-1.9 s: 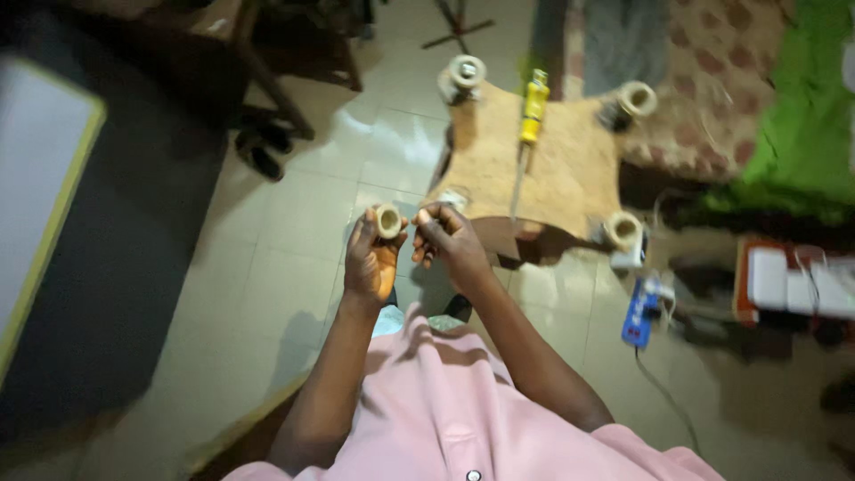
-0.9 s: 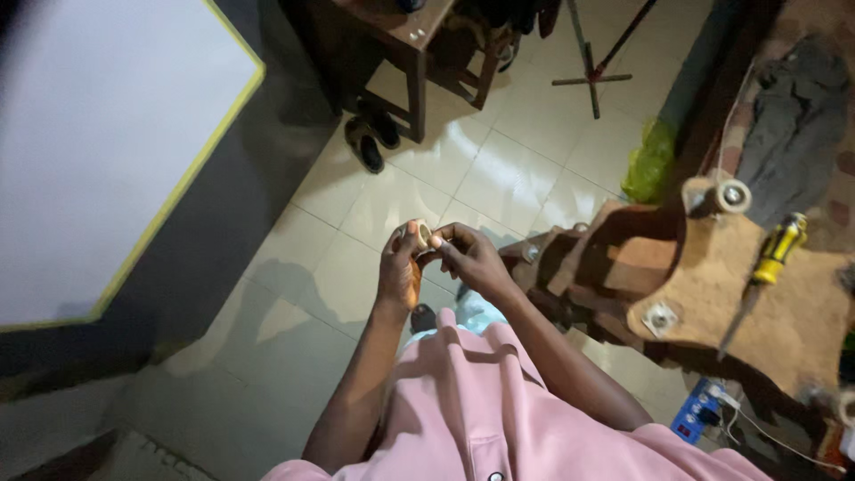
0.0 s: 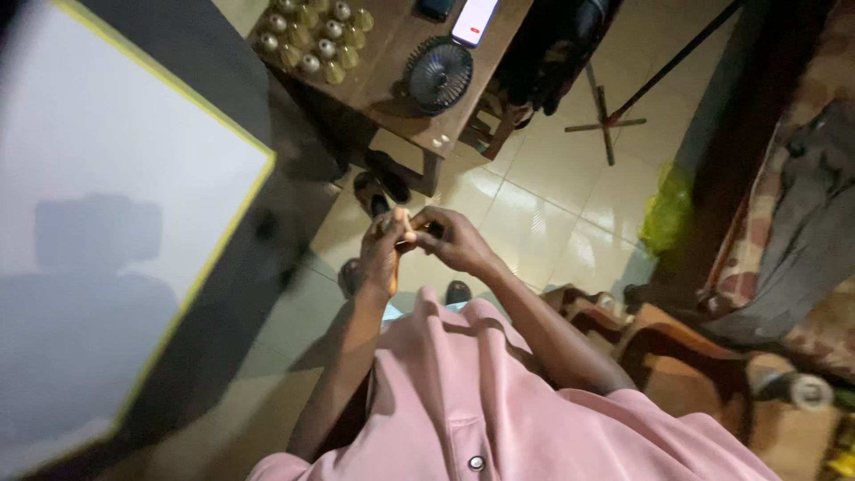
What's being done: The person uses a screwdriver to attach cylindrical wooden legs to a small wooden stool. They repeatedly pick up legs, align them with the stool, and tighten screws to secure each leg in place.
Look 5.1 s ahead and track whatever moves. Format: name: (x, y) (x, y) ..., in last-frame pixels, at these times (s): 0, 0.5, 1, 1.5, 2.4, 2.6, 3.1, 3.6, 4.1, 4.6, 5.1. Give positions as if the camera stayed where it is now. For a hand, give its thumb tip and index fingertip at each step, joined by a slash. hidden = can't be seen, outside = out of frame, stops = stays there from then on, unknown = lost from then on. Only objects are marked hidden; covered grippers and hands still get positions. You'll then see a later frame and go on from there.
metallic cylindrical stool leg: (402, 181) (357, 104) (390, 55) (423, 16) outside stops
yellowish round plastic foot cap: (406, 226) (418, 135) (414, 102) (414, 92) (455, 17) outside outside (432, 7) (422, 26) outside outside
left hand: (395, 214)/(402, 214) (375, 110)/(368, 108) (400, 78)/(387, 51) (428, 23)/(413, 17) (419, 6)/(427, 9) (441, 41)/(442, 9) (439, 30)/(436, 3) (425, 41)/(425, 21) (414, 59)/(417, 39) (450, 10)/outside (460, 52)/(470, 42)
right hand: (410, 237)/(412, 230) (436, 158)/(432, 164) (422, 137)/(418, 140) (414, 128)/(411, 133) (448, 77)/(442, 82) (461, 56)/(453, 62) (472, 64)/(459, 58) (482, 66)/(463, 80) (486, 74)/(474, 77) (497, 51)/(497, 28) (463, 58)/(464, 28)

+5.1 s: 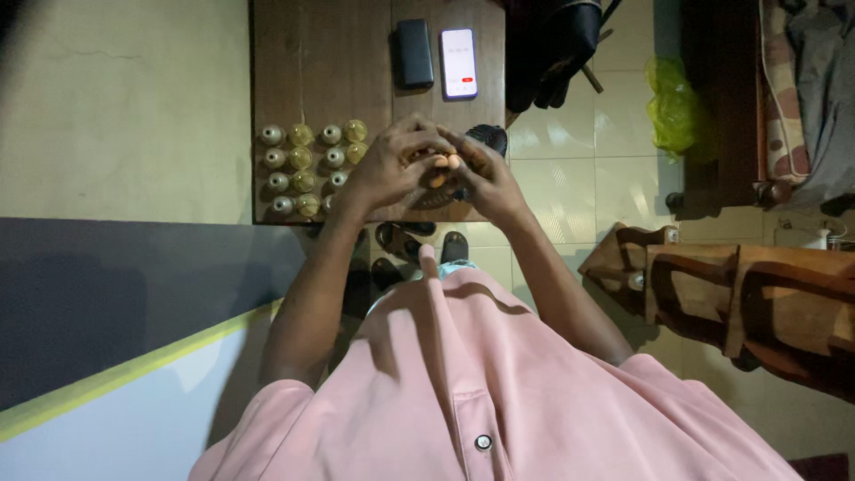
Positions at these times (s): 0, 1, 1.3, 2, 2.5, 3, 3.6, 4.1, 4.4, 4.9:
left hand: (444, 159)/(451, 147) (393, 128)/(399, 120) (392, 131)/(394, 120) (395, 127)/(398, 109) (407, 163)/(404, 160) (516, 222)/(519, 220) (720, 351)/(719, 344) (804, 394)/(797, 388) (824, 386)/(816, 380) outside
right hand: (448, 160)/(439, 129) (457, 178)/(447, 163) (460, 173)/(451, 160) (460, 178)/(449, 167) (453, 188)/(449, 187) (541, 224)/(538, 241) (740, 352)/(723, 348) (820, 393)/(799, 386) outside/(844, 381) outside

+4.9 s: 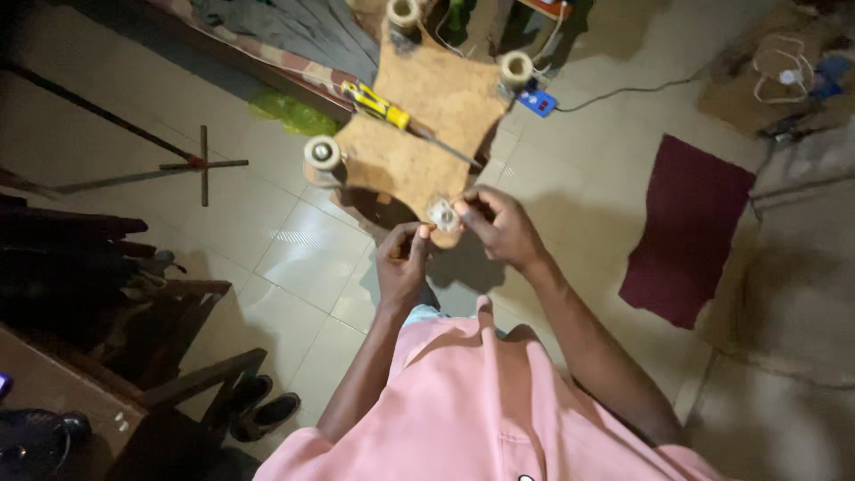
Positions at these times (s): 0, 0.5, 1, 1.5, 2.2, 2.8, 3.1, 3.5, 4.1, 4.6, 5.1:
yellow and black screwdriver: (405, 123) (447, 127) (437, 147) (418, 209) (503, 327) (588, 241) (602, 263) (600, 274) (580, 309) (596, 345) (657, 379)
left hand: (427, 230)/(433, 228) (426, 231)/(426, 228) (464, 225)/(441, 217) (442, 243)/(441, 229) (436, 250)/(406, 230) (471, 247)/(433, 226) (477, 244)/(435, 223) (477, 242)/(435, 221) (477, 240)/(439, 220) (469, 229)/(461, 213) (479, 219)/(474, 207)
right hand: (464, 211)/(461, 212) (419, 167)/(417, 124) (407, 185)/(401, 161) (414, 208)/(405, 174) (456, 218)/(443, 182) (486, 185)/(476, 147) (485, 196)/(469, 162) (484, 197)/(468, 165) (477, 217)/(453, 195) (465, 225)/(438, 183) (437, 217)/(456, 208)

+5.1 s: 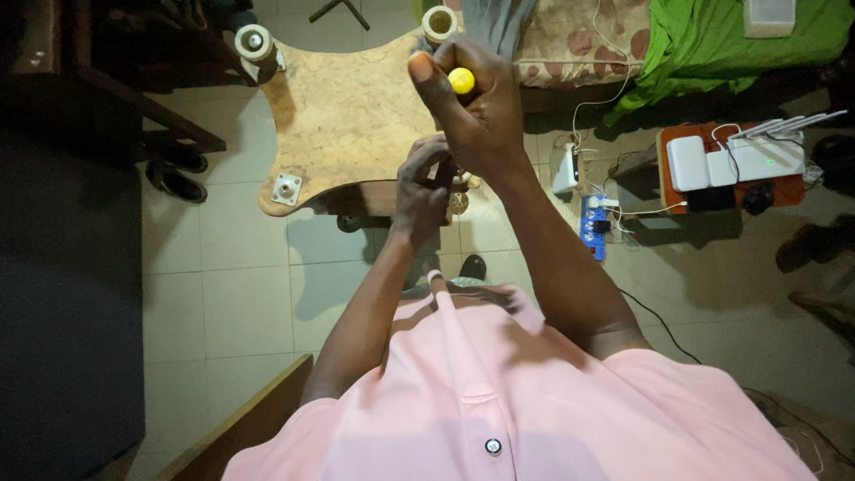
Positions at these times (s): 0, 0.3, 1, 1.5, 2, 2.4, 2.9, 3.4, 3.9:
yellow and black screwdriver: (460, 91) (458, 83) (444, 94) (443, 130) (427, 94) (466, 96) (467, 101) (449, 82) (448, 94)
left hand: (454, 166)/(458, 150) (458, 160)/(457, 148) (451, 164)/(446, 151) (451, 161)/(438, 152) (443, 159)/(435, 159) (454, 163)/(446, 151) (458, 145)/(452, 131) (457, 139)/(444, 138) (450, 156)/(444, 137)
right hand: (418, 71)/(440, 95) (417, 62)/(439, 90) (405, 69)/(421, 98) (431, 89)/(445, 118) (376, 72)/(389, 90) (432, 99)/(435, 105) (445, 55)/(445, 46) (398, 47)/(414, 59) (426, 109)/(432, 113)

